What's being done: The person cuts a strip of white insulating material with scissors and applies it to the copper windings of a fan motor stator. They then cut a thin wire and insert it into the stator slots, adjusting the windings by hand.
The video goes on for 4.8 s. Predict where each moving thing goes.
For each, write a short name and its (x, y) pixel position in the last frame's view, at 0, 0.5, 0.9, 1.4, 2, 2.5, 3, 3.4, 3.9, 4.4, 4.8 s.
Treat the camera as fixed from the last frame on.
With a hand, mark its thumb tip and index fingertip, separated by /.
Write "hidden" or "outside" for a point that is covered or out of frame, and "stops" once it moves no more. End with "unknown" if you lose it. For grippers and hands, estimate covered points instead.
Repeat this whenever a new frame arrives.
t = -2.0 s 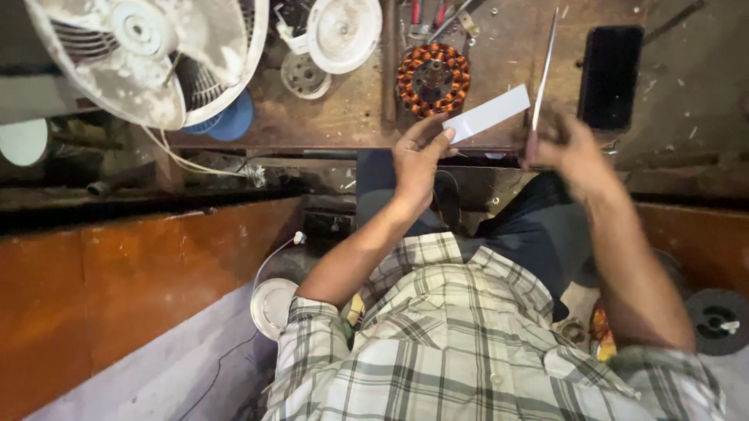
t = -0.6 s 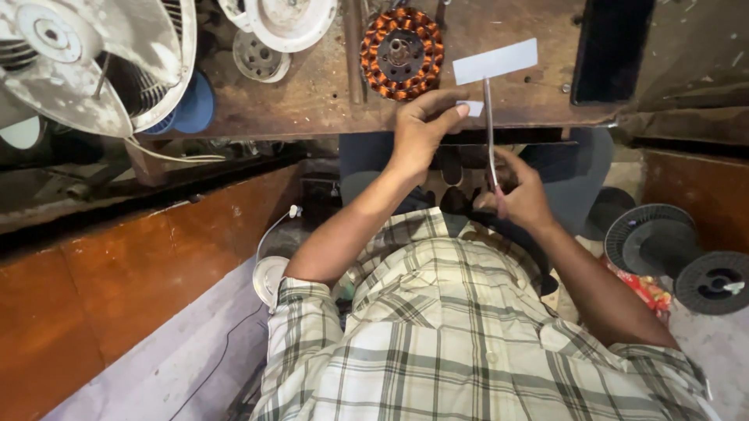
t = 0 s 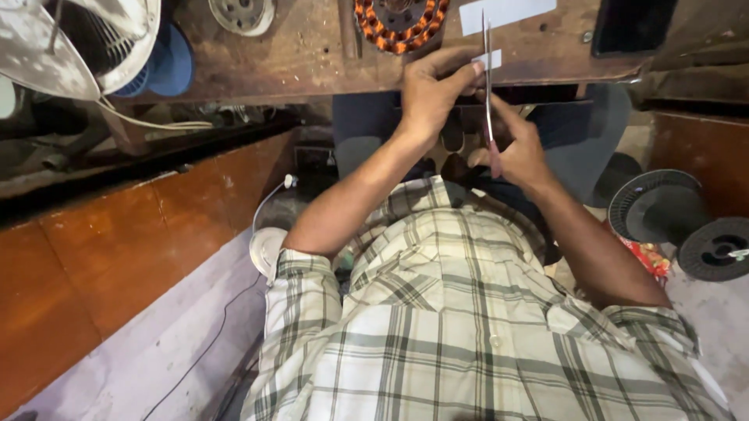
pink-handled scissors: (489, 111) (485, 104) (494, 108) (499, 110) (568, 21) stops
copper-wound motor stator: (400, 14) (400, 14) (400, 14) (400, 14) (400, 14) (400, 14) (400, 14) (414, 7) (481, 45) (488, 32) (493, 35)
small white insulation piece: (479, 63) (478, 63) (472, 64) (484, 80) (488, 97) (488, 104) (495, 91) (501, 80) (510, 65) (492, 58) (491, 59)
left hand: (476, 65)/(478, 51) (475, 66)/(477, 49) (471, 70)/(478, 47) (474, 86)/(477, 70) (476, 100)/(481, 81) (479, 110)/(482, 83) (460, 97)/(423, 42) outside (449, 61)/(452, 17) (461, 68)/(466, 16) (467, 68)/(474, 20)
right hand: (463, 161)/(480, 93) (462, 164)/(480, 88) (462, 161)/(489, 92) (461, 161)/(497, 83) (505, 98)/(502, 81) (494, 101)/(490, 96) (482, 80)/(479, 66) (448, 18)/outside (521, 64)/(527, 59) (496, 59)/(500, 58) (493, 61)/(497, 60)

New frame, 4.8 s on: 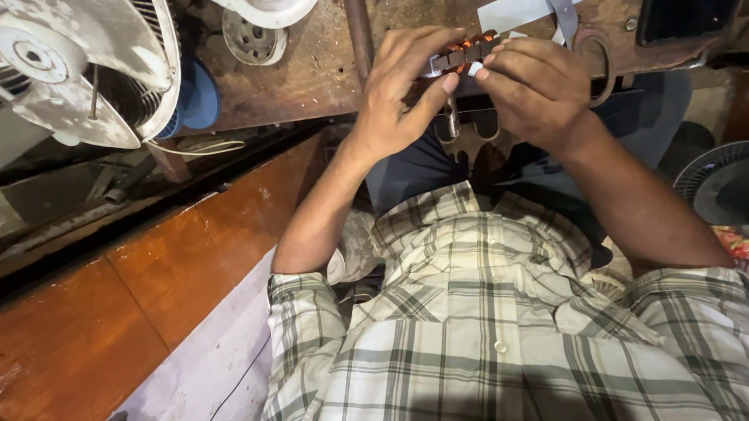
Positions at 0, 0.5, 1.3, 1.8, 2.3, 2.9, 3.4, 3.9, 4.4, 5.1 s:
pink-handled scissors: (568, 23) (568, 23) (568, 23) (568, 23) (568, 23) (568, 23) (568, 23) (540, 11) (547, 53) (505, 91)
copper-wound motor stator: (459, 56) (459, 52) (449, 55) (461, 59) (448, 80) (459, 63) (407, 9) (394, 19) stops
small white insulation piece: (475, 69) (472, 64) (469, 62) (471, 71) (461, 109) (456, 74) hidden hidden hidden hidden
small white insulation piece: (517, 36) (517, 36) (517, 36) (517, 36) (517, 36) (517, 36) (517, 36) (474, 81) (478, 67) (488, 59)
left hand: (453, 79)/(454, 30) (460, 72)/(457, 33) (456, 73)/(453, 36) (464, 94)/(459, 45) (460, 119)/(443, 84) (450, 94)/(449, 56) outside (470, 84)/(470, 56) (469, 75)/(473, 53) (481, 65)/(486, 48)
right hand: (479, 70)/(480, 71) (478, 71)/(480, 70) (480, 73)/(474, 70) (481, 76)/(502, 53) (462, 112)/(474, 73) (468, 74)/(475, 25) (488, 85)/(504, 35) (523, 71)/(532, 20) (539, 98)/(570, 11) (497, 138)/(514, 63)

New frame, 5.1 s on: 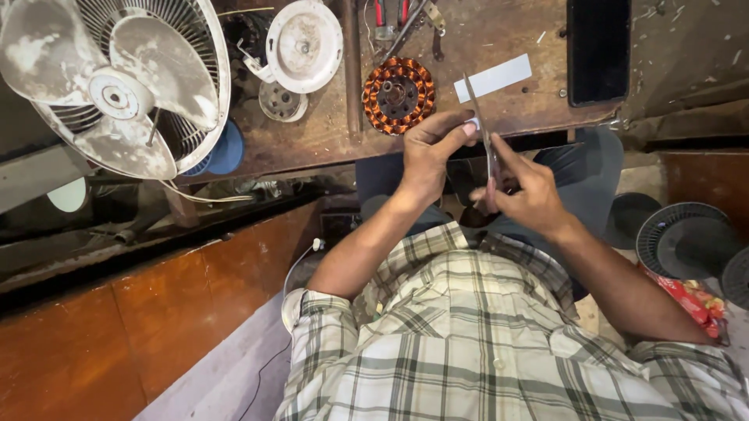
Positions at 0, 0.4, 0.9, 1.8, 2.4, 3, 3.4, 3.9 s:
pink-handled scissors: (488, 146) (518, 103) (512, 112) stops
copper-wound motor stator: (398, 96) (398, 96) (398, 96) (398, 96) (405, 110) (434, 111) (435, 124) (442, 127)
small white insulation piece: (473, 124) (459, 139) (461, 152) (444, 157) (448, 151) (453, 143) (446, 144) (458, 135)
left hand: (467, 129)/(470, 117) (457, 141)/(461, 125) (458, 150)/(460, 136) (452, 157)/(441, 132) (373, 123)/(353, 104) (423, 124)/(418, 93) (438, 137)/(427, 100) (442, 139)/(440, 109)
right hand: (483, 186)/(493, 127) (520, 130)/(537, 80) (479, 148)/(471, 139) (465, 159)/(459, 143) (413, 131)/(391, 112) (475, 135)/(475, 131) (454, 147)/(460, 149) (475, 135)/(480, 135)

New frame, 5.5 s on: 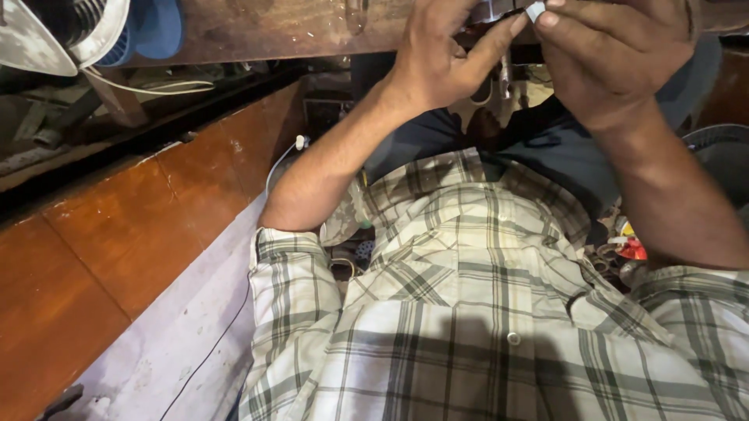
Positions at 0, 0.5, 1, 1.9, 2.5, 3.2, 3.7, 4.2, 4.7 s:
copper-wound motor stator: (501, 7) (506, 7) (512, 8) (514, 31) (515, 28) (528, 9) outside outside outside
small white insulation piece: (535, 12) (530, 14) (527, 35) (521, 65) (530, 38) (539, 7) (533, 8) hidden hidden
right hand: (547, 21)/(542, 23) (553, 28)/(541, 26) (554, 17)/(539, 11) (524, 71)/(550, 23) (526, 63)/(554, 14) (536, 28)/outside (536, 19)/outside outside outside

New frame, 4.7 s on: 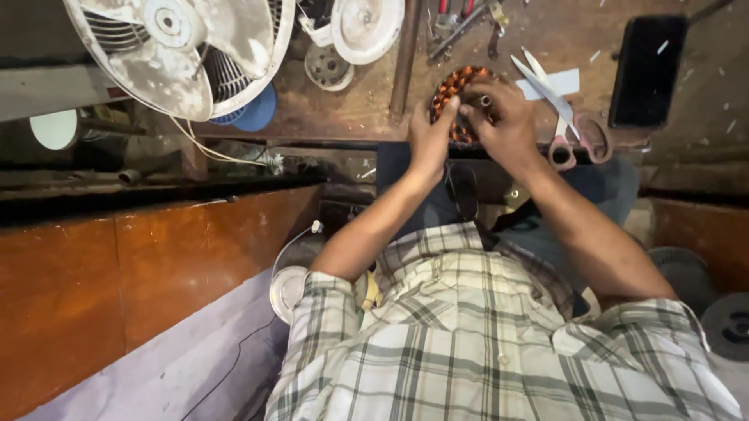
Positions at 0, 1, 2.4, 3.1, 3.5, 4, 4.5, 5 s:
copper-wound motor stator: (467, 105) (462, 103) (461, 135) (455, 143) (468, 155) (471, 158) (464, 157) (467, 163)
left hand: (455, 106)/(439, 95) (468, 152)/(405, 108) (469, 178)/(446, 115) (481, 190)/(433, 113) (470, 205)/(440, 115) (422, 153)/(493, 150) (444, 165)/(484, 155) (436, 161)/(487, 158)
right hand: (466, 109)/(474, 84) (476, 89)/(479, 87) (485, 168)/(487, 152) (500, 166)/(499, 148) (527, 111)/(507, 126) (505, 194)/(506, 174) (492, 205)/(490, 180) (494, 205)/(492, 180)

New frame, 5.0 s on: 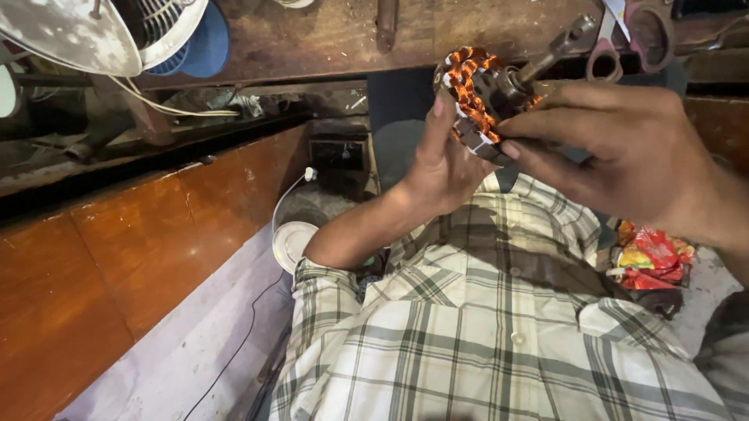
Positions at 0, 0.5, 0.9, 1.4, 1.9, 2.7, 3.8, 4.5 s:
copper-wound motor stator: (480, 103) (479, 78) (477, 35) (489, 18) (501, 6) (521, 32) (527, 41) (526, 36)
small white insulation piece: hidden hidden hidden hidden hidden hidden (569, 63) (551, 43)
left hand: (438, 102)/(504, 91) (422, 76)/(502, 69) (445, 32)/(468, 28) (489, 36)/outside (497, 27)/outside (510, 43)/outside (516, 59)/(542, 19) (524, 58)/(534, 13)
right hand: (516, 159)/(514, 126) (485, 121)/(507, 84) (485, 55)/(502, 20) (513, 32)/(528, 2) (537, 9)/outside (589, 25)/(604, 15) (576, 52)/(585, 53) (564, 57)/(563, 44)

